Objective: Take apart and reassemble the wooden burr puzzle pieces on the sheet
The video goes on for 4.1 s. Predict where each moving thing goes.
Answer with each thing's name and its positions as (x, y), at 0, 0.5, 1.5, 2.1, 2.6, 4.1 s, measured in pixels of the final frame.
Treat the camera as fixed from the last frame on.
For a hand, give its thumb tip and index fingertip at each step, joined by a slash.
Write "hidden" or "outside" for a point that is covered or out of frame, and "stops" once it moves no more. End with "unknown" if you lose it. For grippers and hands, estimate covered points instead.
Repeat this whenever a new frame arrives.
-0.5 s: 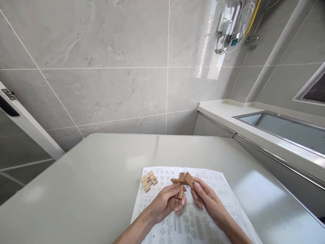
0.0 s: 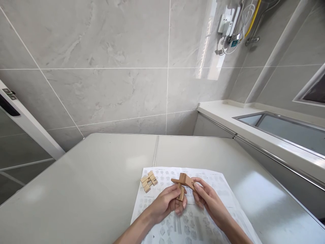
notched wooden puzzle bar: (190, 182) (188, 180) (185, 183) (184, 187) (182, 186) (187, 183)
left hand: (183, 189)/(184, 196) (180, 186)/(180, 193) (183, 189)/(185, 196) (184, 190)/(189, 205) (178, 184)/(188, 208) (188, 199)/(188, 209)
right hand: (194, 182)/(189, 183) (196, 180)/(188, 182) (193, 183)/(191, 193) (191, 186)/(188, 194) (190, 186)/(188, 195) (194, 187)/(187, 187)

